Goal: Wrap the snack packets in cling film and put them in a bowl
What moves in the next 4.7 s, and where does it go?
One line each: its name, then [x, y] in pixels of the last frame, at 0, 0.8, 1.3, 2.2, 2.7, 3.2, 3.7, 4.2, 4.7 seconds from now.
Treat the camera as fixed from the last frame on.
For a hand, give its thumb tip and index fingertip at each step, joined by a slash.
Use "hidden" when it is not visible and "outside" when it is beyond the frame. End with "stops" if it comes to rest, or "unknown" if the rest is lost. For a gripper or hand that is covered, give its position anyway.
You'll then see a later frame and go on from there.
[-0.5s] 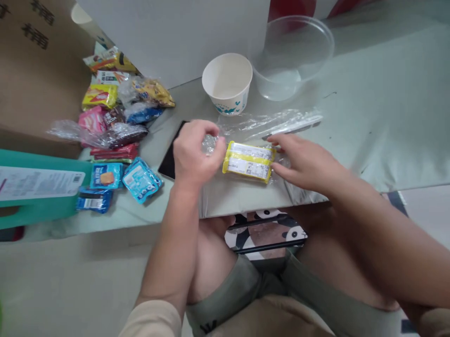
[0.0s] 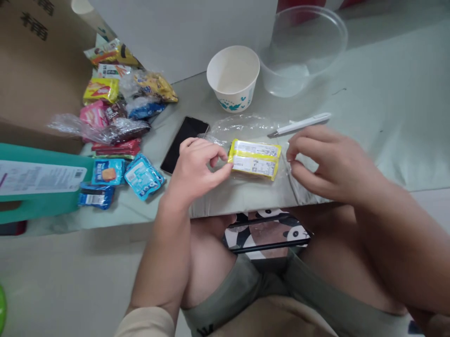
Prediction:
yellow snack packets: [255, 159] [249, 161] [269, 143] [292, 67] stops
clear cling film sheet: [247, 133] [238, 190] [233, 180] [234, 181] [255, 182] [257, 178] [255, 167] [251, 182] [264, 174]
left hand: [228, 165]/[223, 166] [226, 170]/[213, 182] [190, 153]/[186, 160] [195, 157]/[194, 159] [215, 162]/[214, 170] [235, 152]/[231, 147] [209, 124]/[208, 127] [207, 139]/[207, 131] [235, 196]/[244, 195]
right hand: [294, 165]/[288, 166] [251, 179]/[245, 148] [256, 167]/[261, 122] [304, 119]/[311, 97] [318, 131]/[314, 138] [307, 134]/[301, 138] [294, 191]/[291, 180] [280, 209]/[268, 192] [313, 196]/[303, 186]

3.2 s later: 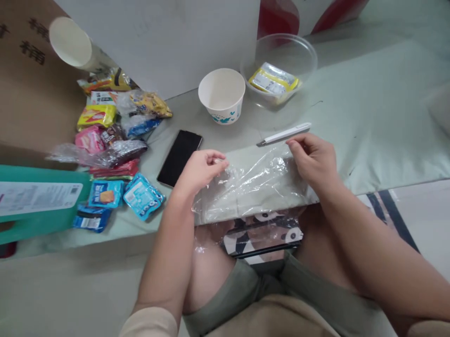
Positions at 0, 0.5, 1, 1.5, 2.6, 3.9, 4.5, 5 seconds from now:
clear cling film sheet: [250, 185] [247, 174] [243, 189] [255, 182] [251, 184] [255, 191] [276, 175] [252, 166]
left hand: [228, 163]/[224, 158] [202, 138]/[202, 140] [201, 152]/[200, 146] [229, 204]/[237, 202] [209, 183]/[207, 187] [236, 191]/[240, 171] [259, 192]/[258, 196] [242, 180]/[231, 197]
right hand: [291, 143]/[286, 147] [282, 196]/[279, 186] [272, 213]/[261, 197] [299, 199]/[291, 191] [302, 158]/[308, 148] [265, 218]/[257, 216] [290, 177]/[292, 174] [253, 204]/[250, 184]

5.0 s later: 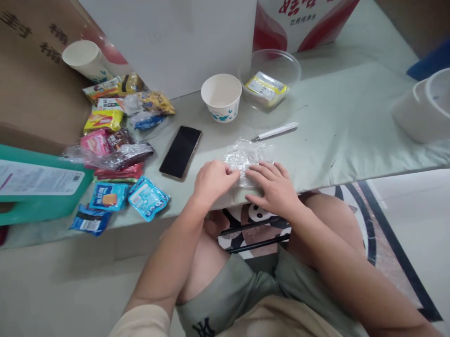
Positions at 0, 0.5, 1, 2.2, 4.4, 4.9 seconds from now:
clear cling film sheet: [246, 157] [237, 176] [229, 147] [232, 155] hidden hidden
light blue snack packets: [148, 198] [148, 198] [148, 198] [148, 198] [142, 203] [176, 176]
left hand: [237, 169]/[227, 183] [216, 159]/[240, 169] [216, 146]/[227, 148] [220, 160]/[216, 152] unknown
right hand: [247, 192]/[245, 174] [252, 180]/[254, 182] [238, 149]/[243, 150] [238, 157]/[249, 146] [157, 217]/[149, 217] unknown

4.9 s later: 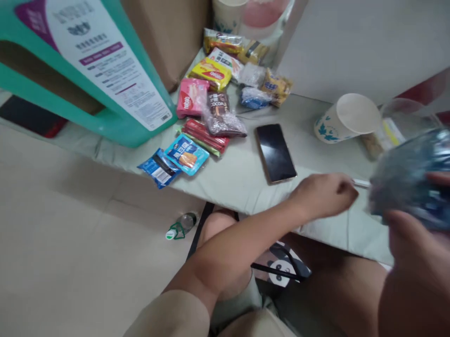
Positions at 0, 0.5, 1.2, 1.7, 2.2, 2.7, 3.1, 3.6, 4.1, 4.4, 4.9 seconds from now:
light blue snack packets: [269, 171] [341, 165] [339, 159] [341, 145] [354, 186] [352, 177] [352, 173] [347, 174] [340, 184] [333, 184] [332, 183]
clear cling film sheet: hidden [333, 161] [327, 160] [326, 148] [343, 186] [341, 177] [344, 172] [343, 170] [358, 198] [306, 168] [299, 170]
white utility knife: [361, 183] [361, 183] [371, 176] [358, 185] [445, 195] stops

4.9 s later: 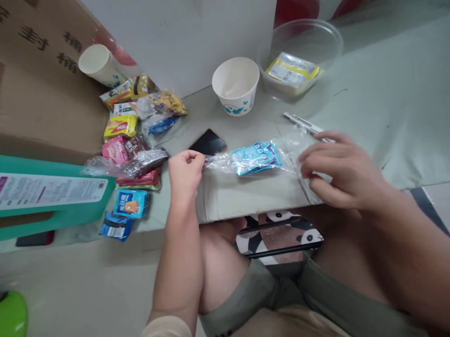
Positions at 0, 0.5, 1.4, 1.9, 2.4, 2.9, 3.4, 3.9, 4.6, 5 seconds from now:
light blue snack packets: [255, 158] [253, 165] [257, 170] [248, 174] [249, 173] [261, 165] [267, 158] [280, 146] [284, 64] [284, 64]
clear cling film sheet: [225, 163] [256, 154] [256, 193] [239, 193] [242, 195] [243, 183] [244, 177] [237, 162] [244, 168] [239, 185]
left hand: [202, 157]/[204, 159] [233, 174]/[232, 163] [218, 174]/[215, 171] [199, 150]/[202, 157] [221, 159]/[217, 163] [213, 158]/[210, 162] [216, 152]/[215, 160] [201, 154]/[201, 160] [199, 157]/[199, 159] [198, 162]/[202, 166]
right hand: [305, 176]/[304, 180] [280, 168]/[280, 143] [305, 136]/[292, 139] [255, 184]/[242, 164] [259, 179]/[244, 162] [266, 176]/[247, 154] [254, 179]/[248, 148] [283, 130]/[261, 137] unknown

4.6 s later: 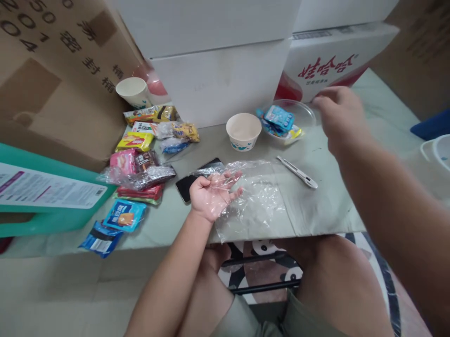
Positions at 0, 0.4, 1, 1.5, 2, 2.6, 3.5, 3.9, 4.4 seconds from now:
clear cling film sheet: [250, 197] [245, 210] [250, 198] [233, 192] [233, 196] [257, 210] [259, 238] [245, 236] [239, 236]
left hand: [212, 182]/[213, 184] [212, 186]/[215, 190] [213, 171]/[212, 175] [192, 160]/[191, 170] [197, 167]/[193, 170] [234, 219]/[231, 219] [210, 249]/[215, 243] [200, 241]/[200, 242] [185, 235]/[186, 244]

